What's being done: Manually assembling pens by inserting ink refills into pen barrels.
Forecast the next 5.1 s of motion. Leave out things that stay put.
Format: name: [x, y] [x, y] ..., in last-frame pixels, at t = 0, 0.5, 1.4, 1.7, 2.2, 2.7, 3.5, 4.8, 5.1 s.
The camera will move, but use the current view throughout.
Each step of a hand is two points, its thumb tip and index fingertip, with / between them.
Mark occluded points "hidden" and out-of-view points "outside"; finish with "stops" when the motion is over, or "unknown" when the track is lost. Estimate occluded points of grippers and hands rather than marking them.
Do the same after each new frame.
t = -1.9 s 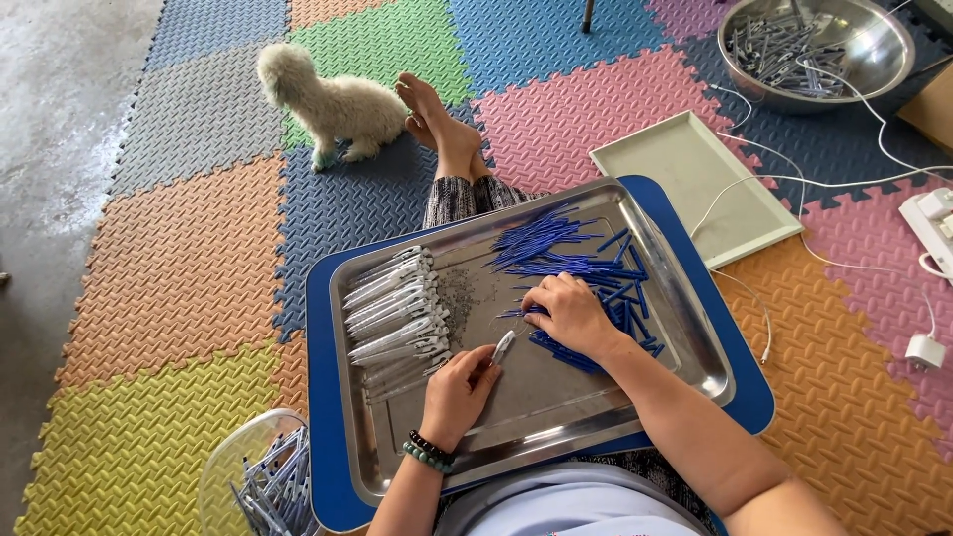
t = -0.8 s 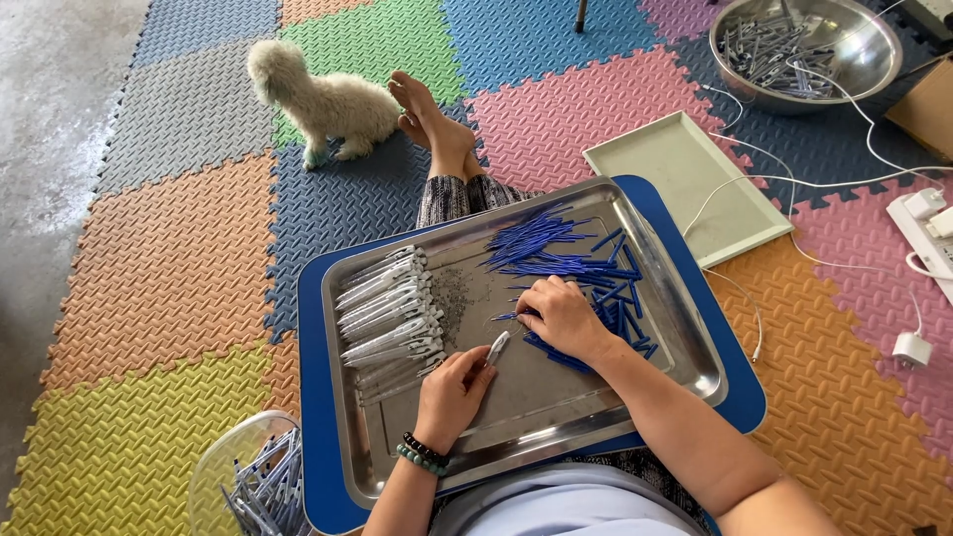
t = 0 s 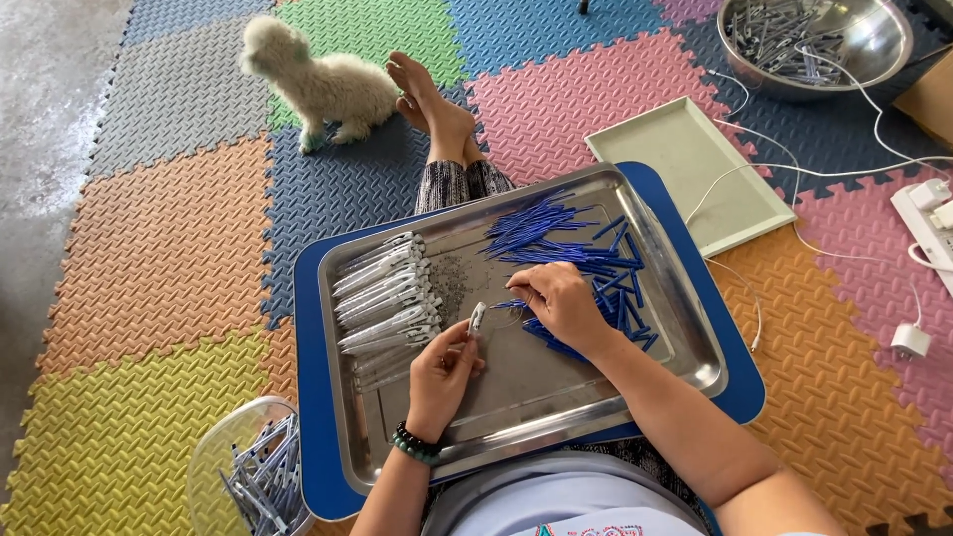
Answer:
white pen barrel: [475, 323] [472, 324] [488, 336] [464, 333] [463, 338] [478, 346] [488, 345] [486, 331] [455, 327]
blue ink refill: [518, 287] [504, 300] [501, 314] hidden hidden hidden hidden hidden hidden
blue pen plunger: hidden hidden hidden hidden [508, 283] [510, 288] [502, 307] [495, 310] hidden
left hand: [471, 347]/[472, 324] [468, 346]/[469, 326] [480, 356]/[481, 335] [464, 343]/[461, 326] [468, 344]/[441, 298] [484, 361]/[459, 307] [488, 363]/[488, 333] [480, 352]/[481, 337] [447, 349]/[449, 332]
right hand: [515, 285]/[506, 286] [508, 299]/[494, 295] [511, 301]/[492, 293] [528, 309]/[528, 301] [517, 289]/[503, 280] [509, 293]/[507, 285] [510, 287]/[508, 280] [500, 306]/[495, 310] [503, 291]/[495, 286]

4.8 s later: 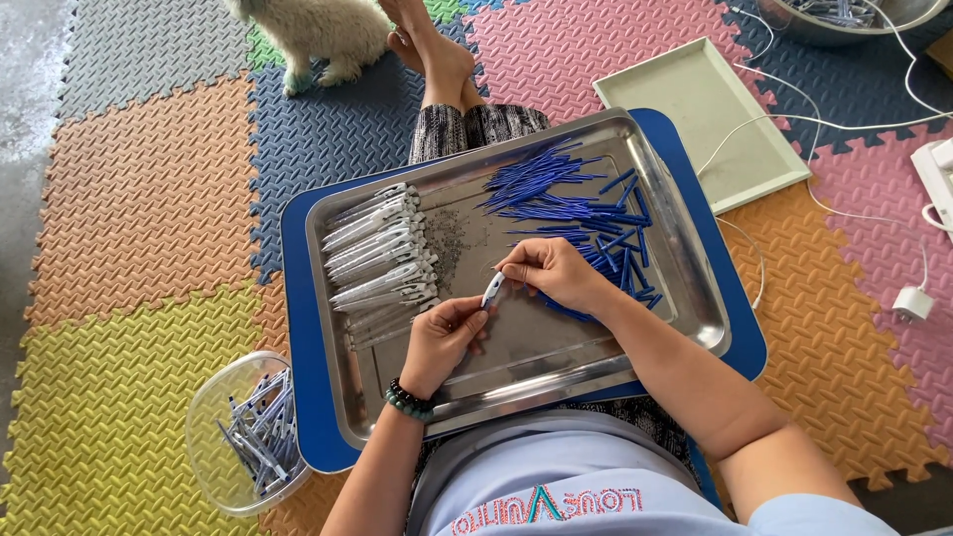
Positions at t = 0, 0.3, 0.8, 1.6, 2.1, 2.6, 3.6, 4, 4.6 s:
white pen barrel: [490, 293] [458, 289] [262, 419] hidden hidden hidden hidden hidden hidden
white pen barrel: hidden hidden hidden [424, 312] [490, 314] [492, 317] [493, 319] [490, 314] [481, 314]
left hand: [484, 315]/[486, 300] [450, 312]/[452, 295] [263, 429]/[253, 418] [414, 310]/[416, 297] [487, 302]/[487, 269] [490, 312]/[489, 277] [494, 311]/[494, 284] [487, 305]/[488, 274] [477, 301]/[475, 269]
right hand: [505, 268]/[500, 272] [508, 253]/[500, 247] [508, 261]/[488, 242] [505, 265]/[496, 257] [512, 260]/[496, 250] [505, 261]/[507, 266] [498, 272]/[502, 273] [504, 267]/[501, 264] [535, 250]/[539, 248]

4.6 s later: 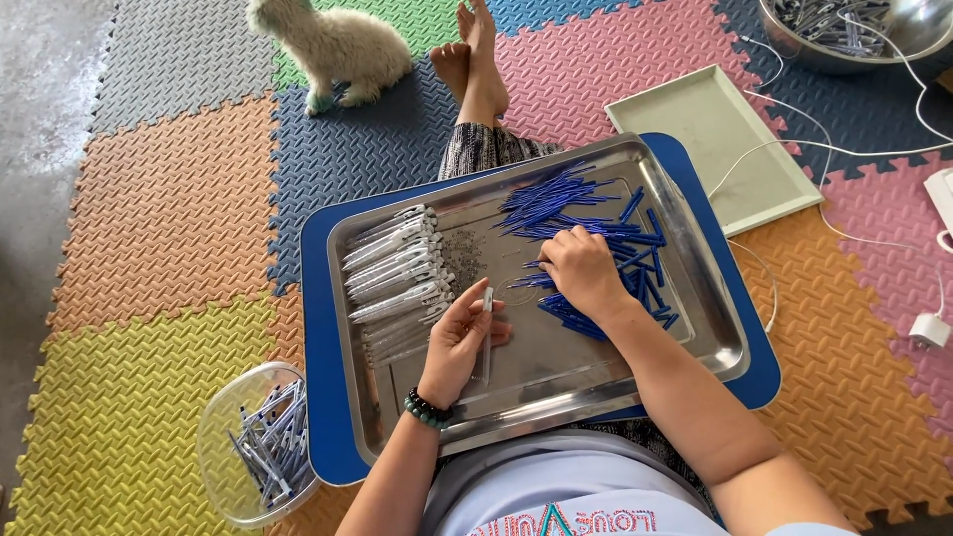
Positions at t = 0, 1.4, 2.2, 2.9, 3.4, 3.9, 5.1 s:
white pen barrel: [487, 325] [497, 328] [494, 323] [494, 321] [497, 320] [502, 318] [508, 298]
left hand: [484, 312]/[483, 279] [495, 320]/[494, 281] [491, 315]/[491, 286] [493, 314]/[494, 286] [496, 318]/[498, 289] [501, 322]/[504, 293] [493, 321]/[500, 306]
right hand: [542, 262]/[546, 260] [531, 248]/[515, 240] [569, 238]/[569, 232] [522, 264]/[517, 264] [518, 271]/[509, 271] [517, 276]/[520, 256] [523, 260]/[523, 265]

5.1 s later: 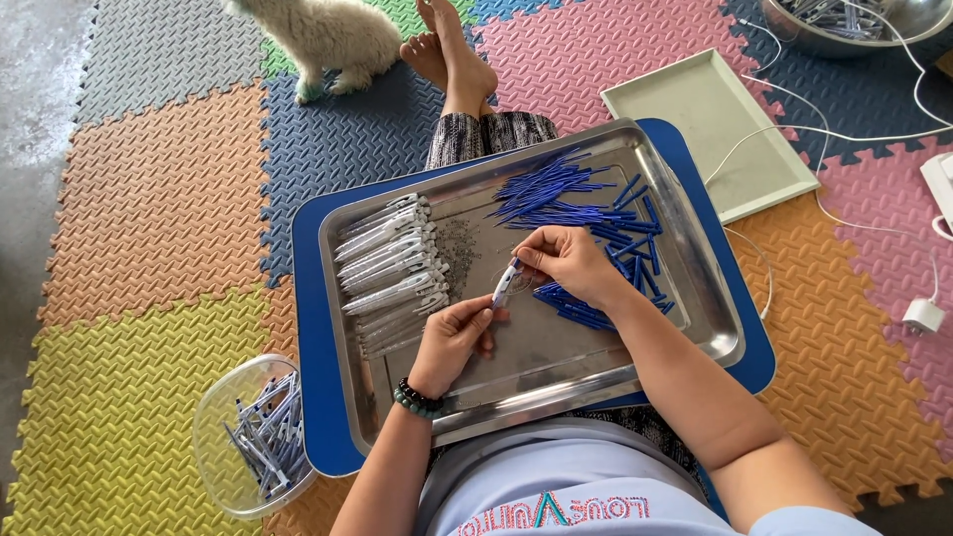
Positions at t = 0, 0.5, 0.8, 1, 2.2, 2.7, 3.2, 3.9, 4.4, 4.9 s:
white pen barrel: [503, 289] [502, 289] [503, 289] [503, 291] [505, 292] [428, 288] hidden hidden hidden hidden
left hand: [488, 313]/[495, 297] [484, 309]/[493, 295] [485, 310]/[491, 296] [486, 312]/[492, 297] [487, 316]/[493, 298] [414, 313]/[419, 293] [252, 402]/[237, 385] [460, 321]/[467, 304] [482, 308]/[486, 293] [481, 308]/[482, 289]
right hand: [517, 250]/[517, 255] [517, 255]/[509, 257] [517, 257]/[516, 269] [516, 258]/[519, 274] [513, 250]/[531, 279] [492, 286]/[500, 286] [470, 393]/[474, 389] [499, 274]/[493, 266] [500, 251]/[502, 244] [501, 257]/[499, 256]

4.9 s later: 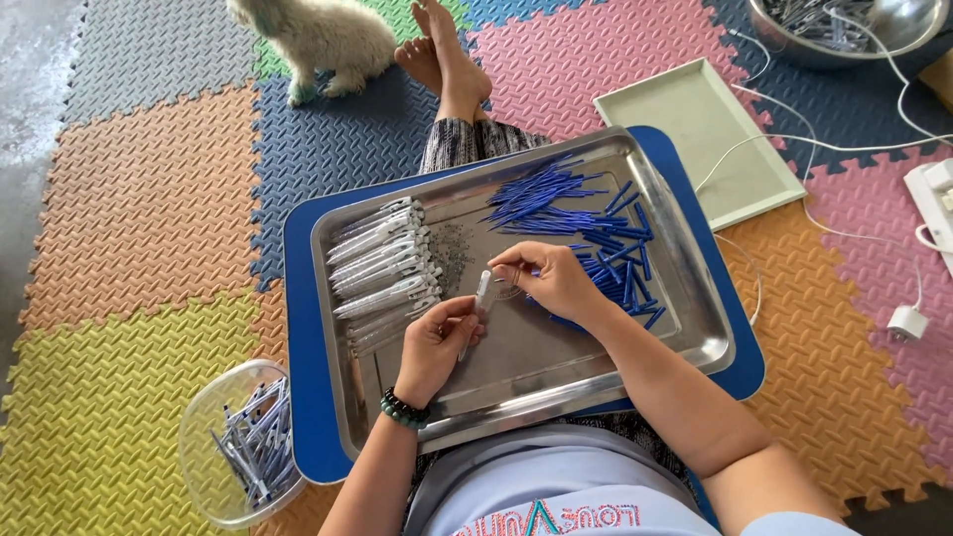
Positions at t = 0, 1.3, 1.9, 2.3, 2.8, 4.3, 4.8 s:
white pen barrel: [479, 299] [467, 302] [469, 300] [488, 303] [460, 293] [484, 310] [485, 310]
blue ink refill: hidden [526, 242] [498, 267] [515, 259] hidden hidden hidden
blue pen plunger: hidden hidden hidden hidden [537, 297] [504, 262] [499, 271]
left hand: [473, 319]/[475, 299] [470, 315]/[467, 294] [470, 315]/[469, 296] [478, 322]/[480, 305] [457, 310]/[461, 297] [483, 327]/[482, 300] [484, 328]/[484, 306]
right hand: [495, 269]/[493, 267] [529, 240]/[523, 240] [516, 256]/[507, 259] [508, 265]/[502, 264] [531, 309]/[540, 295] [498, 267]/[502, 249] [506, 253]/[500, 250]

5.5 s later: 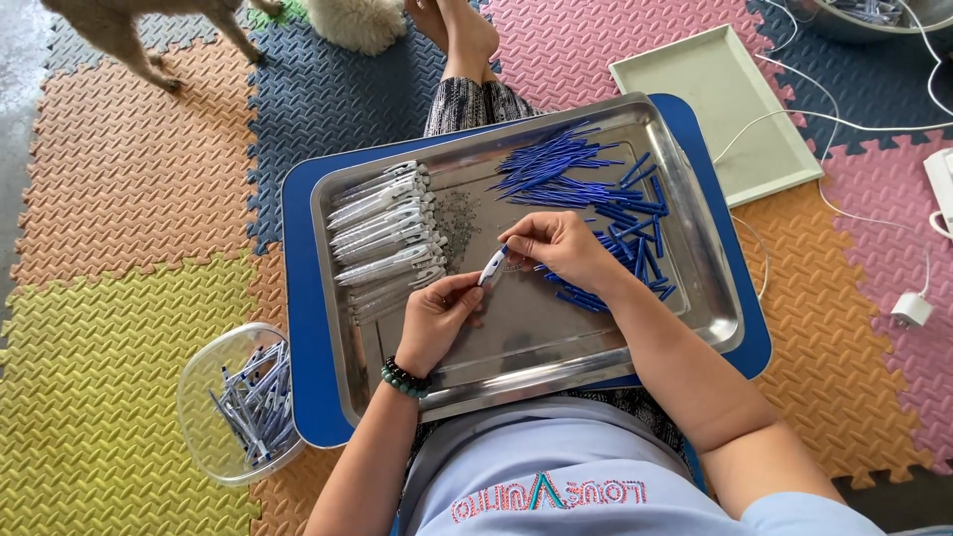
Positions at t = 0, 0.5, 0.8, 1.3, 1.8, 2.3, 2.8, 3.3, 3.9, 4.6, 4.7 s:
white pen barrel: [490, 271] [490, 273] [490, 272] [284, 292] hidden hidden hidden hidden hidden hidden hidden
white pen barrel: hidden hidden hidden hidden hidden [421, 248] [487, 269] [477, 269] [480, 270] [494, 275] [495, 276]
blue ink refill: hidden hidden hidden hidden hidden hidden hidden [536, 229] [512, 231] [521, 244] [519, 248]
left hand: [479, 291]/[481, 274] [479, 292]/[481, 279] [481, 295]/[480, 280] [293, 323]/[275, 302] [328, 301]/[330, 285] [407, 268]/[414, 252] [480, 289]/[486, 274] [473, 284]/[478, 267] [476, 287]/[477, 266] [484, 299]/[488, 281] [485, 300]/[489, 285]
right hand: [509, 240]/[501, 241] [506, 250]/[500, 252] [505, 249]/[502, 259] [519, 231]/[514, 222] [511, 225]/[512, 231] [509, 226]/[508, 216] [504, 230]/[508, 223] [547, 215]/[541, 213] [525, 222]/[525, 222] [526, 233]/[524, 228] [524, 237]/[520, 234]

